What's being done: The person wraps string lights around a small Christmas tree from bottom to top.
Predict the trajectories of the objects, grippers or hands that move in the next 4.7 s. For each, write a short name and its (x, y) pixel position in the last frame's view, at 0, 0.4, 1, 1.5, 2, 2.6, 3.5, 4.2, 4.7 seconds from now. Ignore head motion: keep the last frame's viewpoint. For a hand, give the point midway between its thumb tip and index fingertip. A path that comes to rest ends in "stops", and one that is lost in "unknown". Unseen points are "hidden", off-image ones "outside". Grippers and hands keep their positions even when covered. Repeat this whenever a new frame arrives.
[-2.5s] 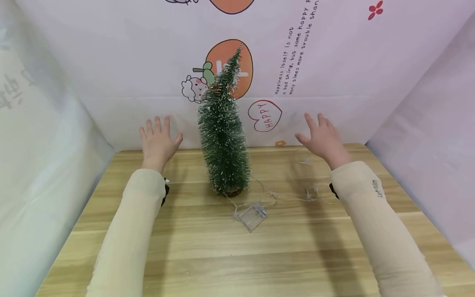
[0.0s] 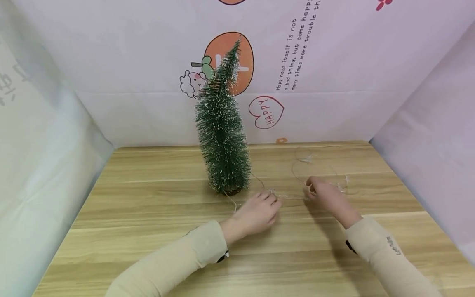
clear string lights with star ornaments and battery box: (288, 196) (289, 197) (289, 191) (288, 178) (289, 175) (290, 167) (299, 161) (312, 152) (307, 153)
left hand: (286, 207) (279, 213) (277, 207) (282, 175) (292, 170) (293, 158) (286, 153) (303, 140) (313, 138)
right hand: (311, 190) (310, 199) (310, 191) (303, 172) (297, 170) (304, 169) unknown

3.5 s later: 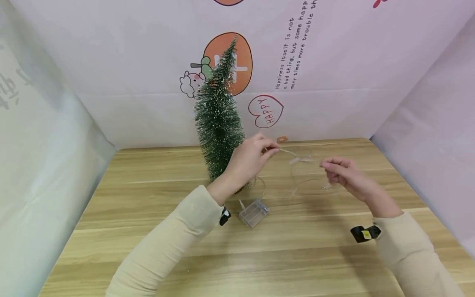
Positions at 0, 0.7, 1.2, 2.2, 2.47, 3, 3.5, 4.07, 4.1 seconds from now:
clear string lights with star ornaments and battery box: (297, 158) (309, 149) (303, 150) (305, 138) (305, 138) (303, 140) (322, 141) (310, 138) (309, 137)
left hand: (285, 151) (301, 138) (310, 136) (308, 109) (306, 106) (304, 107) (315, 89) (330, 53) (330, 53)

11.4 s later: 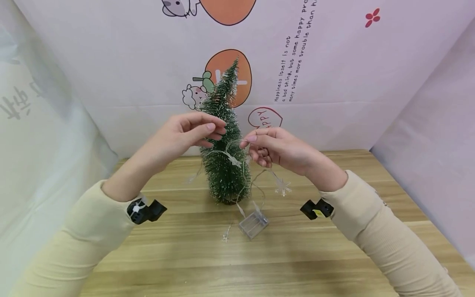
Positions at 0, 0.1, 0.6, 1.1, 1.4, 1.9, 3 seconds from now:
clear string lights with star ornaments and battery box: (235, 161) (235, 161) (231, 167) (225, 154) (220, 150) (217, 154) (238, 157)
left hand: (224, 127) (230, 131) (242, 143) (227, 122) (219, 116) (222, 120) (246, 134)
right hand: (250, 145) (249, 146) (254, 156) (264, 162) (268, 156) (297, 133) (363, 90)

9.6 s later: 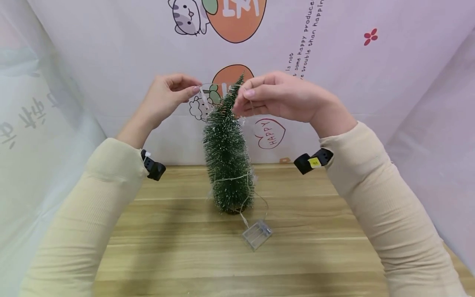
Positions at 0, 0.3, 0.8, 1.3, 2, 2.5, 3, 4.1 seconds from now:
clear string lights with star ornaments and battery box: (242, 132) (241, 130) (240, 131) (239, 129) (233, 124) (234, 127) stops
left hand: (206, 87) (203, 86) (203, 85) (210, 89) (221, 95) (220, 97) stops
right hand: (245, 102) (266, 109) (279, 122) (291, 118) (306, 116) (298, 98) (281, 76) (265, 95)

